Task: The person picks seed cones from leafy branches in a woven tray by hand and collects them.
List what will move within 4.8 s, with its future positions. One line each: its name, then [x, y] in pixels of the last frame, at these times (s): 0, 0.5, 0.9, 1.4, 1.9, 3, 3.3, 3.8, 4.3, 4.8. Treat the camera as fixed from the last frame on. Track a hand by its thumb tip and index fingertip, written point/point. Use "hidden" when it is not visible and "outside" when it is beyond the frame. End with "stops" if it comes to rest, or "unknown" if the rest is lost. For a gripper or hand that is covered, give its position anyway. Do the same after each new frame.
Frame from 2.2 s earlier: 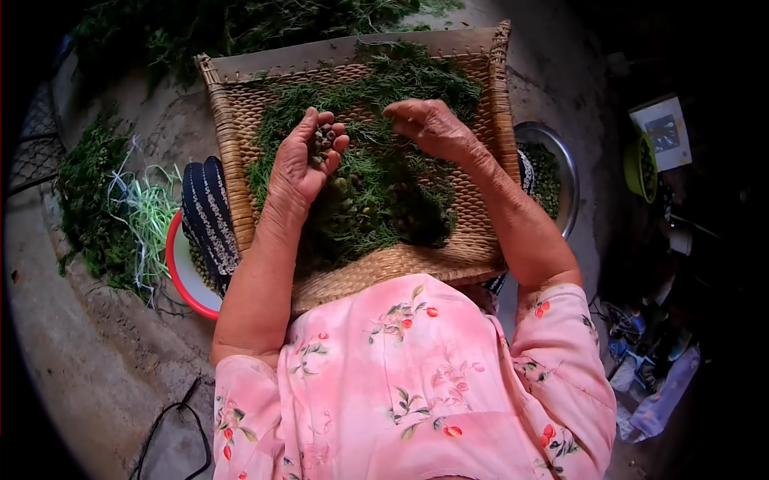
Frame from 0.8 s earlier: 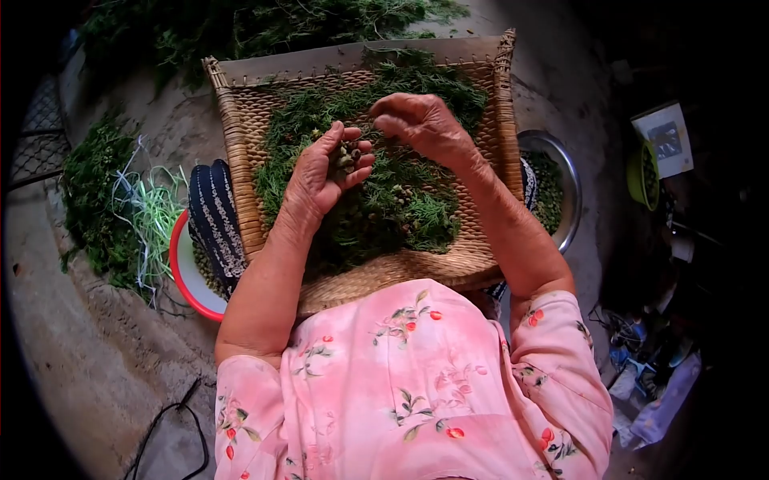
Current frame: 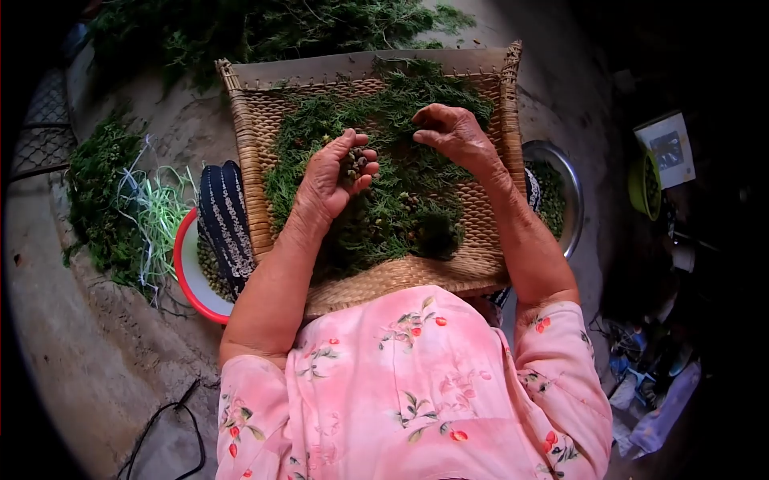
handful of green seed cones: [352, 164] [342, 157] [337, 157] [341, 158] [301, 142] [303, 142] [316, 148] [342, 158] stops
left hand: [348, 129]/[363, 140] [333, 123]/[351, 132] [326, 122]/[344, 130] [329, 123]/[347, 133] [287, 111]/[305, 117] [290, 111]/[307, 116] [305, 115]/[320, 122] [330, 121]/[350, 136] [335, 122]/[351, 134] [329, 120]/[354, 134]
right hand: [416, 135]/[415, 120] [385, 166]/[376, 161] [392, 146]/[387, 137] [369, 144]/[363, 130] [354, 170]/[342, 163] [401, 136]/[395, 132] [388, 148]/[384, 139] [366, 132]/[363, 120] [399, 129]/[402, 127] [371, 128]/[372, 119]

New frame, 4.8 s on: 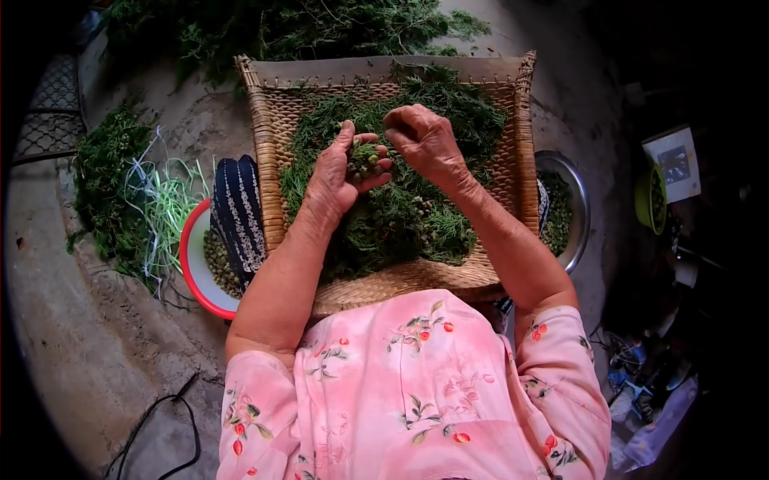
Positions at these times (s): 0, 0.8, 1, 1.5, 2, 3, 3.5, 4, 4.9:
handful of green seed cones: [362, 160] [375, 151] [382, 150] [379, 167] [376, 183] [373, 220] [449, 158] hidden hidden
left hand: [348, 121]/[372, 137] [384, 135]/[374, 126] [407, 144]/[387, 122] [435, 168]/[425, 147] [281, 193]/[275, 159] [267, 240]/[255, 206] [267, 232]/[260, 205] [275, 231]/[268, 207] [280, 228]/[272, 194]
right hand: [390, 132]/[391, 122] [383, 132]/[358, 144] [386, 128]/[358, 138] [375, 153]/[364, 151] [367, 163]/[369, 165] [365, 197]/[360, 200] [450, 120]/[444, 126] [556, 129]/[572, 121] [462, 130]/[457, 103]

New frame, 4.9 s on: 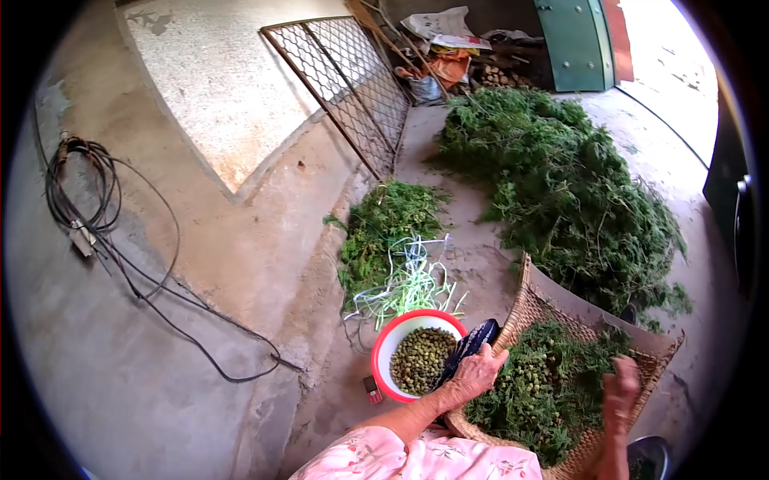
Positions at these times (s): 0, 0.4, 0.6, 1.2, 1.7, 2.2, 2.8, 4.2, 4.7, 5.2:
left hand: [492, 367]/[506, 349] [495, 361]/[508, 342] [519, 357]/[527, 338] [518, 445]/[513, 438] [512, 449]/[504, 440] [577, 361]/[569, 371] [559, 376]/[558, 379] unknown
right hand: [612, 383]/[620, 364] [531, 389]/[536, 367] [558, 382]/[565, 365] [552, 399]/[556, 379] [538, 399]/[539, 385] [532, 405]/[529, 388] [585, 395]/[581, 390] [606, 371]/[613, 359] [564, 387]/[567, 375] [565, 383]/[567, 377]

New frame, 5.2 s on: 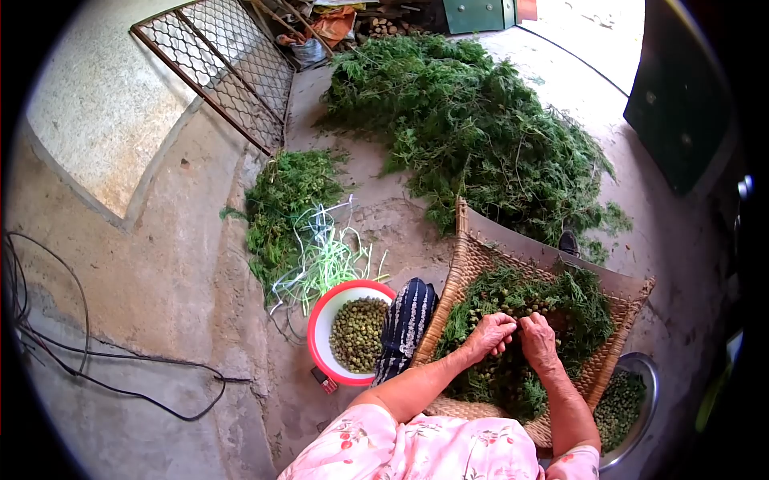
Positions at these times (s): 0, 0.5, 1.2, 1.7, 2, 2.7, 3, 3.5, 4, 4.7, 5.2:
handful of green seed cones: hidden hidden [488, 320] [490, 322] [490, 324] [492, 325] [491, 325] [503, 328] [506, 328] [505, 336] [492, 319]
left hand: [514, 324]/[516, 326] [512, 307]/[514, 322] [494, 297]/[495, 302] unknown
right hand: [523, 332]/[523, 325] [510, 331]/[512, 323] [490, 354]/[491, 338] [496, 355]/[495, 344] [494, 354]/[489, 345] [492, 358]/[487, 353] [504, 337]/[502, 329] [514, 327]/[515, 317] [521, 321]/[520, 312] [518, 327]/[522, 313] [493, 353]/[491, 340]

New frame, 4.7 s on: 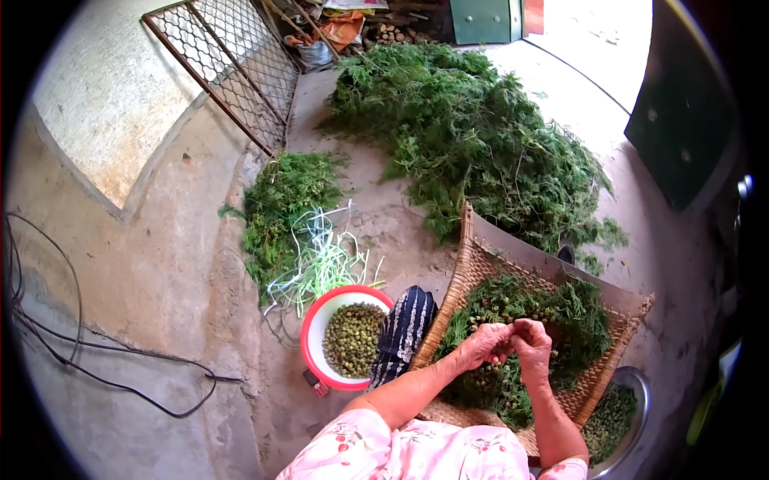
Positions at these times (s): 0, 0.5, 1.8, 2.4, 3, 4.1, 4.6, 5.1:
handful of green seed cones: [501, 346] [489, 329] [499, 343] [489, 341] [484, 339] [495, 354] stops
left hand: [511, 325]/[511, 338] [496, 308]/[499, 310] [507, 322]/[514, 327] [503, 322]/[503, 325] [494, 318]/[497, 324] [507, 332]/[509, 340] stops
right hand: [514, 337]/[518, 323] [488, 362]/[486, 349] [511, 338]/[514, 328] [542, 332]/[542, 327] [559, 344]/[561, 337] [583, 322]/[583, 316] [556, 335]/[563, 325] [556, 317]/[557, 310]

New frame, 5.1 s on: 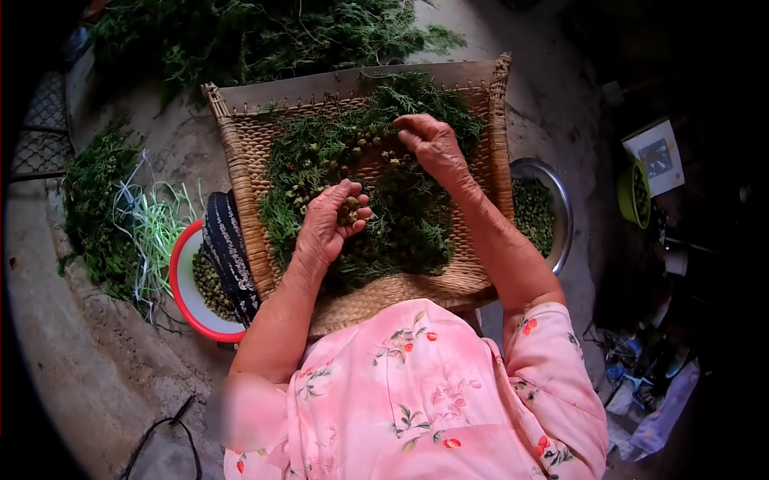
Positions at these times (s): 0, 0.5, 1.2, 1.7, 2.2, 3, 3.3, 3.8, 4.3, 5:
left hand: [344, 180]/[356, 188] [344, 181]/[351, 185] [333, 174]/[352, 183] [338, 177]/[350, 183] [341, 180]/[350, 184] [342, 180]/[351, 182] [342, 179]/[351, 182] [329, 171]/[349, 181] [334, 175]/[349, 183] [328, 172]/[350, 180]
right hand: [403, 133]/[399, 124] [415, 110]/[415, 100] [361, 168]/[360, 160] [417, 112]/[421, 110] [410, 122]/[410, 118] [402, 117]/[402, 109] [390, 132]/[390, 124] [379, 142]/[373, 136] [399, 140]/[398, 131] [364, 166]/[363, 160]

